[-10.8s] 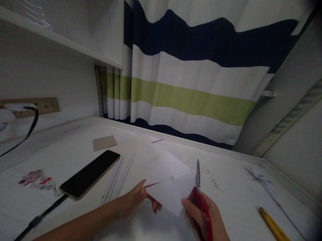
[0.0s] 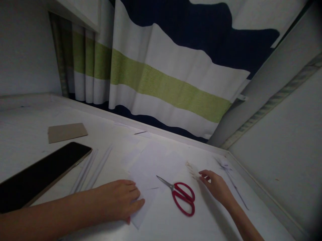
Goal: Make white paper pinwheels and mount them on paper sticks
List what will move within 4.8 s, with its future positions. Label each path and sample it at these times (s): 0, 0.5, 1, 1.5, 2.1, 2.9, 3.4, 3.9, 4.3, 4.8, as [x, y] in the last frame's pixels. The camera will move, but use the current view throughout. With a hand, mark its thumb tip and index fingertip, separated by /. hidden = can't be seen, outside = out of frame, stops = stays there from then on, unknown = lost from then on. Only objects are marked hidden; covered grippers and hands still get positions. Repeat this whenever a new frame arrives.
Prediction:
white paper square with diagonal cuts: hidden hidden [139, 213] [141, 214] [140, 220] [129, 227] [123, 229] [121, 232] stops
small pale pin: hidden hidden hidden hidden hidden [141, 192] [131, 210] [124, 219] stops
right hand: [202, 177]/[199, 175] [196, 180]/[194, 180] [193, 175]/[193, 173] [195, 170]/[193, 167] [175, 191]/[174, 190] [146, 207]/[144, 207] [136, 220]/[133, 224] [132, 227]/[127, 235] [131, 229]/[125, 236] [124, 230]/[123, 229]

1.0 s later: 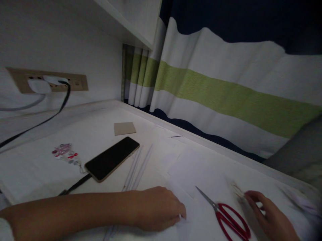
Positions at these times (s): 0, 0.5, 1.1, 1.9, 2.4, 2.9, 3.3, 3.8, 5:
white paper square with diagonal cuts: [184, 218] [185, 219] [184, 225] [173, 226] [168, 225] [166, 227] stops
small pale pin: hidden hidden hidden [185, 197] [175, 211] [170, 216] [169, 216] [167, 215] [167, 214]
left hand: [176, 221]/[181, 227] [176, 218]/[184, 226] [184, 216]/[180, 226] [172, 218]/[173, 219] [168, 212]/[168, 215] [166, 212]/[168, 214] [166, 211]/[168, 214] [165, 211]/[169, 215] [166, 213]/[169, 216]
right hand: [243, 199]/[242, 196] [248, 194]/[243, 189] [223, 211]/[221, 209] [190, 214]/[189, 214] [179, 223]/[178, 226] [177, 228]/[175, 233] [175, 229]/[172, 234] [170, 227]/[170, 226] [169, 225]/[168, 224]

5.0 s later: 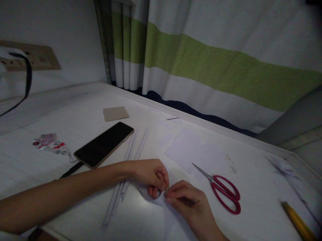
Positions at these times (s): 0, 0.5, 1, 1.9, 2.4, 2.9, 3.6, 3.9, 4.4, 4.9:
white paper square with diagonal cuts: [164, 203] [167, 205] [173, 209] [173, 211] [172, 215] [178, 210] [178, 212] [177, 211] [176, 206] [176, 211]
small pale pin: [166, 191] [169, 198] [171, 198] [170, 199] [169, 203] [170, 202] hidden hidden hidden hidden
left hand: [165, 190]/[168, 192] [167, 195]/[170, 196] [171, 221]/[175, 200] [170, 223]/[173, 199] [171, 216]/[170, 203] [173, 214]/[173, 207] [173, 209]/[174, 205] [174, 208]/[175, 203] [173, 208]/[175, 203] [172, 214]/[175, 199]
right hand: [168, 200]/[167, 200] [173, 203]/[174, 189] [177, 196]/[177, 192] [175, 202]/[176, 196] [173, 208]/[176, 205] [187, 183]/[188, 178] [206, 229]/[184, 213] [201, 231]/[186, 220] [187, 203]/[184, 207] [179, 199]/[176, 200]

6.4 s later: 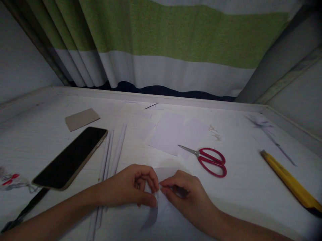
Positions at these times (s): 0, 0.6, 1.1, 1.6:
left hand: [158, 208]/[158, 192] [160, 211]/[162, 186] stops
right hand: [165, 190]/[160, 187] [165, 189]/[162, 188] [167, 187]/[165, 186] [158, 227]/[159, 198]

